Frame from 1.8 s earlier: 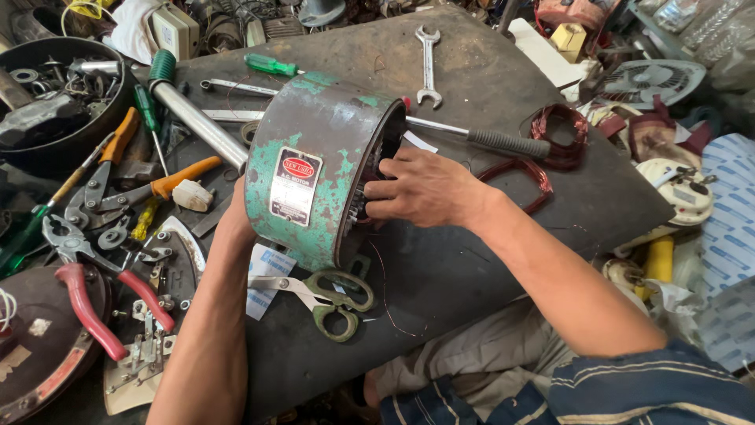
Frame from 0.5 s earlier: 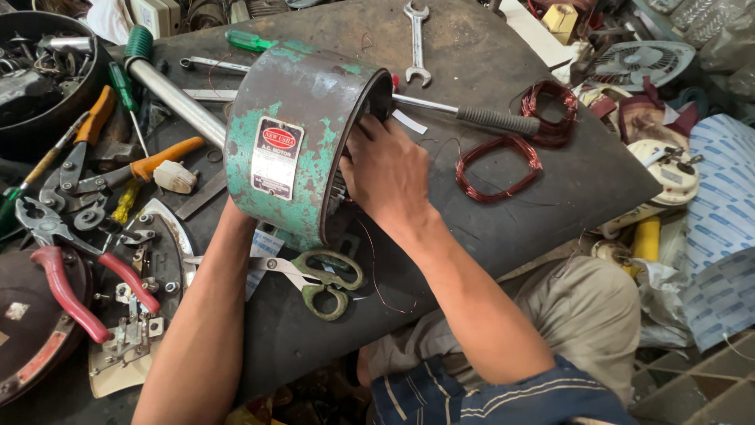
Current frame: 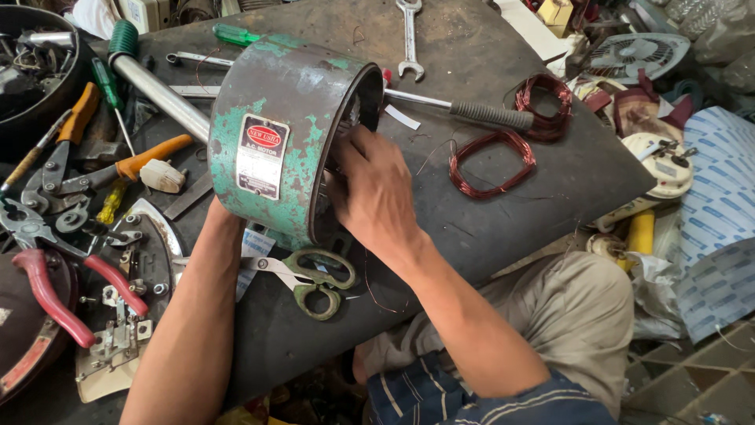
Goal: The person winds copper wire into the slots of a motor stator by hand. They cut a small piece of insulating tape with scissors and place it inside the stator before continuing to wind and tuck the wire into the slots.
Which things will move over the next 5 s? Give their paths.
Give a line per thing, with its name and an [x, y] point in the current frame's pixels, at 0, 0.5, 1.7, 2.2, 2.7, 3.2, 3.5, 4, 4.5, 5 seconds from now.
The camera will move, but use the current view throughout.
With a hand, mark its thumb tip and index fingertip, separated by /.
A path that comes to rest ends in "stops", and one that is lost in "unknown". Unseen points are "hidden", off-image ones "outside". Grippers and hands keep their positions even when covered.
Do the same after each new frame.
left hand: [265, 145]/[272, 134] [258, 146]/[268, 129] [233, 139]/[243, 118] [227, 131]/[239, 116] [220, 134]/[232, 117] [225, 147]/[230, 122] [225, 137]/[232, 120] [236, 144]/[241, 118] [244, 145]/[250, 124] [247, 144]/[254, 126]
right hand: [330, 175]/[335, 151] [349, 229]/[343, 193] [337, 158]/[338, 127] [337, 159]/[332, 133] [338, 159]/[336, 127] [335, 157]/[336, 125] [335, 161]/[336, 125] [339, 160]/[337, 125] [346, 164]/[345, 130] [354, 171]/[347, 132]

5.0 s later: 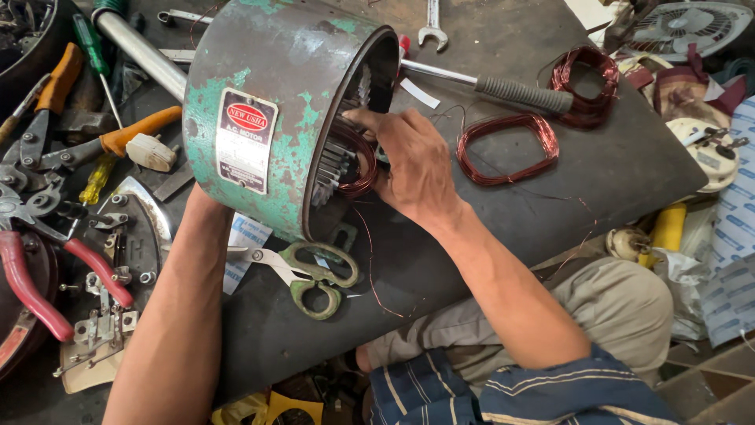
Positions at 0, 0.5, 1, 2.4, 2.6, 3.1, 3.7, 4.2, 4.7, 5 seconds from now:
right hand: [360, 156]/[353, 112] [355, 164]/[349, 114] [358, 162]/[354, 103] [343, 143]/[345, 107] [349, 148]/[349, 107] [347, 143]/[342, 109] [350, 144]/[355, 103] [343, 148]/[340, 112] [353, 146]/[349, 103] [354, 147]/[350, 108]

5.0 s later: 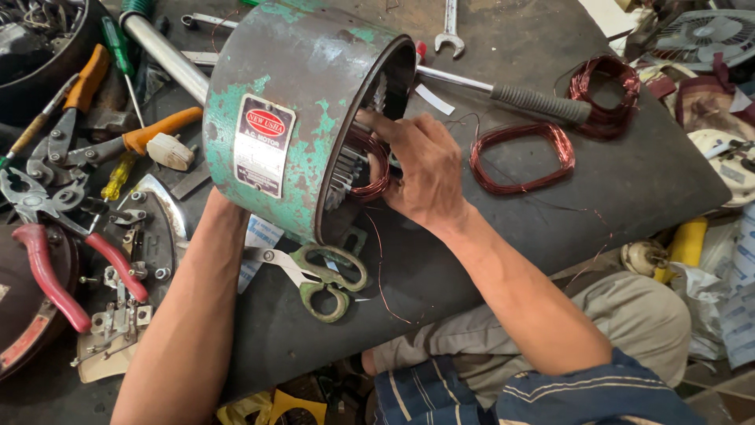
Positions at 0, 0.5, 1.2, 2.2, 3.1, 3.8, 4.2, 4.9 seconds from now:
left hand: [267, 120]/[276, 107] [264, 120]/[274, 106] [265, 119]/[276, 104] [248, 123]/[259, 108] [249, 138]/[261, 120] unknown
right hand: [368, 153]/[366, 115] [368, 154]/[370, 113] [370, 154]/[369, 109] [363, 177]/[370, 110] [365, 178]/[371, 110] [370, 166]/[376, 104] [389, 175]/[382, 116] [374, 178]/[374, 122]

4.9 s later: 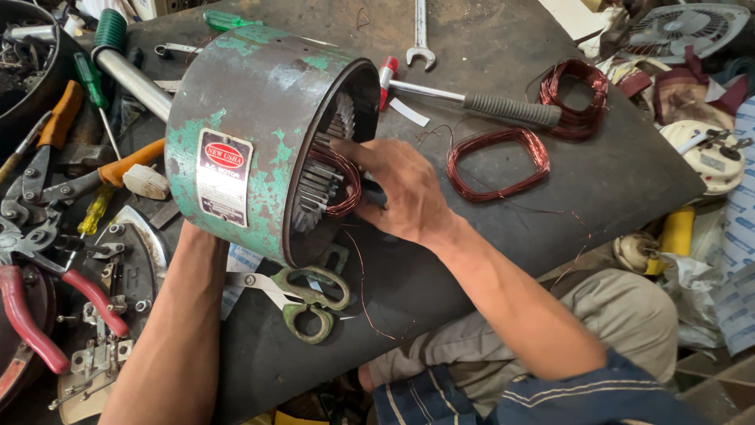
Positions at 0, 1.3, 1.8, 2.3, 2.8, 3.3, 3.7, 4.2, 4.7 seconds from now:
right hand: [349, 196]/[341, 143] [335, 174]/[326, 143] [337, 173]/[330, 142] [337, 181]/[341, 132] [335, 175]/[337, 138] [328, 179]/[333, 135] [326, 174]/[331, 131] [344, 184]/[315, 167] [346, 186]/[311, 158]

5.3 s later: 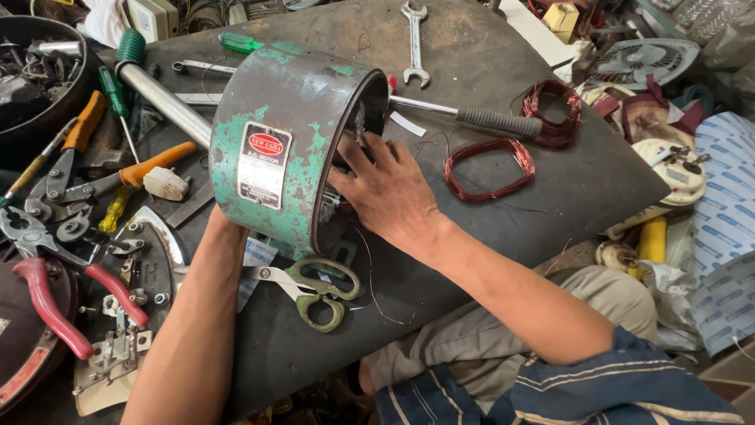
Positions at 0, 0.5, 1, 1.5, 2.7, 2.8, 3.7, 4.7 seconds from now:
copper wire coil: [341, 177] [340, 177] [338, 178] [348, 182] [353, 187] [353, 186] [362, 186] [361, 185]
right hand: [358, 190]/[331, 164] [359, 193]/[328, 162] [356, 193]/[333, 167] [357, 187]/[339, 159] [351, 181]/[350, 170] [346, 178]/[350, 169] [349, 170]/[350, 141] [356, 171]/[355, 142]

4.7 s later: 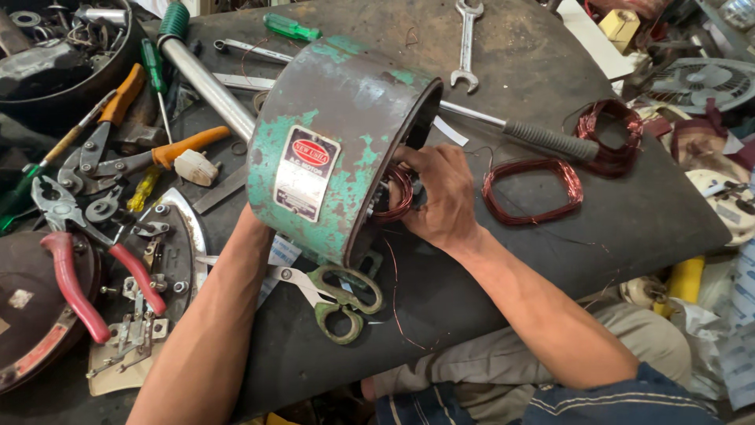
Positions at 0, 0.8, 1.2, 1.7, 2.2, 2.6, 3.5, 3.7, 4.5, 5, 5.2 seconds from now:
left hand: [296, 152]/[309, 137] [281, 153]/[296, 141] [272, 167]/[288, 157] [266, 159]/[284, 150] [266, 158]/[282, 147] [269, 145]/[283, 133] [264, 146]/[276, 136] [264, 147]/[276, 137] [266, 145]/[276, 139] [268, 142]/[281, 135] [267, 135]/[282, 130]
right hand: [394, 180]/[398, 150] [392, 178]/[394, 151] [386, 181]/[398, 151] [382, 182]/[395, 149] [381, 189]/[391, 152] [389, 182]/[396, 149] [388, 182]/[397, 145] [385, 187]/[399, 145] stops

